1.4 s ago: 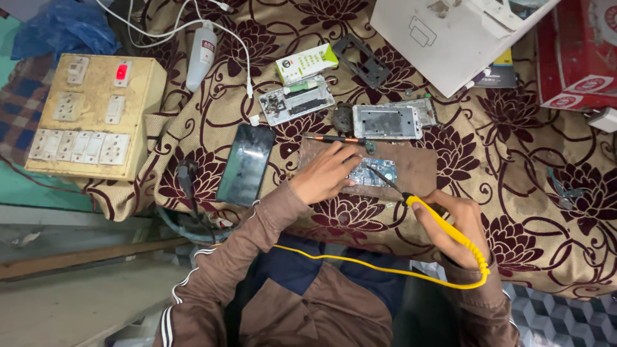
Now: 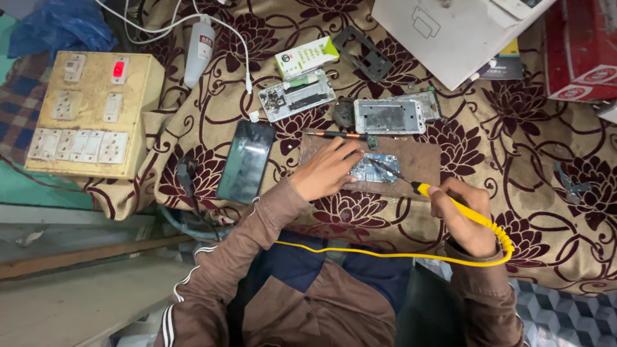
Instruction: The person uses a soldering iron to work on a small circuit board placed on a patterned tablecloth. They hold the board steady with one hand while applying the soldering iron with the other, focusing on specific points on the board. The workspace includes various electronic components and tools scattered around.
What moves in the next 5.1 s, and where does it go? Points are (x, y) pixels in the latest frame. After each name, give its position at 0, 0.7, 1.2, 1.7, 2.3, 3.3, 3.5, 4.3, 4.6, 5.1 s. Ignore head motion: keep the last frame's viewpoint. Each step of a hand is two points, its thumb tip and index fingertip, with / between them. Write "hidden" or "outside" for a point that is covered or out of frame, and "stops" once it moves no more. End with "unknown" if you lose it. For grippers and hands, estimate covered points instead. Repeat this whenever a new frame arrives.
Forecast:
yellow soldering iron: (434, 195) (428, 198) (423, 203) (422, 201) (425, 198) (430, 194) (436, 191) (434, 194) (438, 193) (434, 196)
right hand: (434, 193)/(436, 207) (423, 210)/(422, 197) (418, 210)/(419, 201) (419, 201)/(422, 206) (419, 201)/(420, 196) (422, 202)/(425, 186) (430, 194)/(434, 183) (433, 192)/(434, 195) (437, 190)/(437, 198) (433, 199)/(434, 198)

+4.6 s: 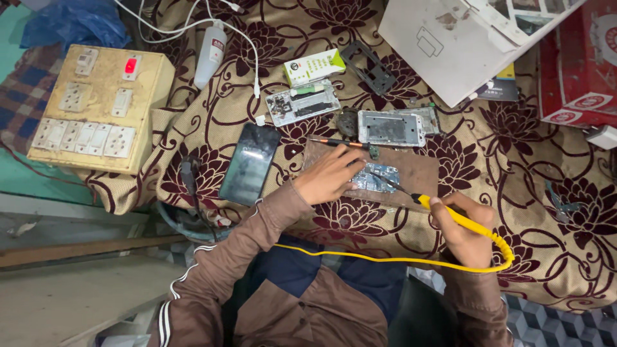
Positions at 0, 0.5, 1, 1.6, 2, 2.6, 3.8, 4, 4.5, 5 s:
right hand: (433, 202)/(433, 210) (429, 211)/(430, 210) (427, 214)/(427, 210) (431, 206)/(431, 212) (436, 208)/(428, 206) (425, 211)/(424, 208) (427, 206)/(427, 211) (424, 209)/(426, 209) (423, 211)/(423, 209) (430, 203)/(430, 212)

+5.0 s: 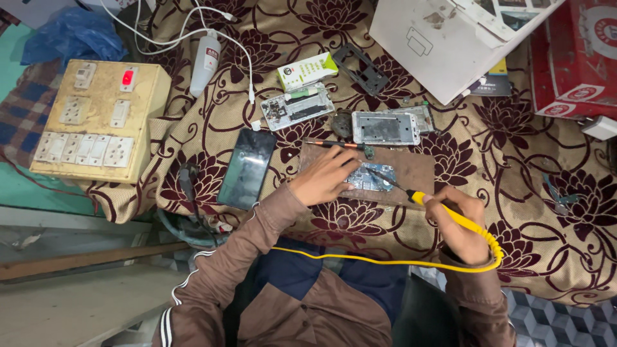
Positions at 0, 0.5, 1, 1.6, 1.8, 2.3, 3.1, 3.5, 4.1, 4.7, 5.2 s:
right hand: (428, 201)/(429, 210) (423, 208)/(425, 210) (423, 214)/(423, 206) (430, 202)/(434, 215) (431, 203)/(433, 215) (424, 208)/(425, 208) (427, 203)/(428, 213) (430, 201)/(428, 207) (427, 202)/(427, 203) (418, 206)/(419, 202) (421, 207)/(423, 201)

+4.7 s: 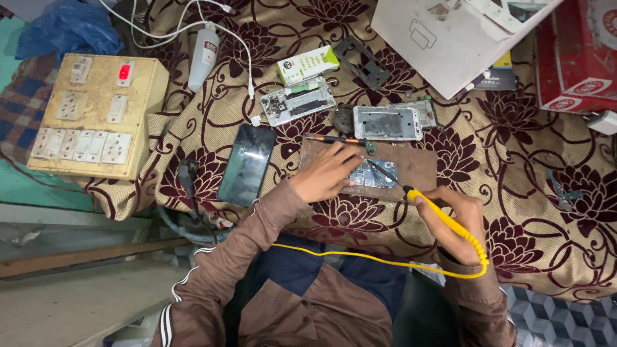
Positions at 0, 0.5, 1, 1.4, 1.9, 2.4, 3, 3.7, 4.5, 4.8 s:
right hand: (420, 203)/(421, 198) (423, 204)/(424, 198) (426, 210)/(425, 195) (424, 203)/(424, 200) (427, 211)/(430, 201) (423, 208)/(425, 204) (424, 205)/(428, 210) (423, 203)/(426, 209) (421, 211)/(421, 202) (417, 212)/(417, 206)

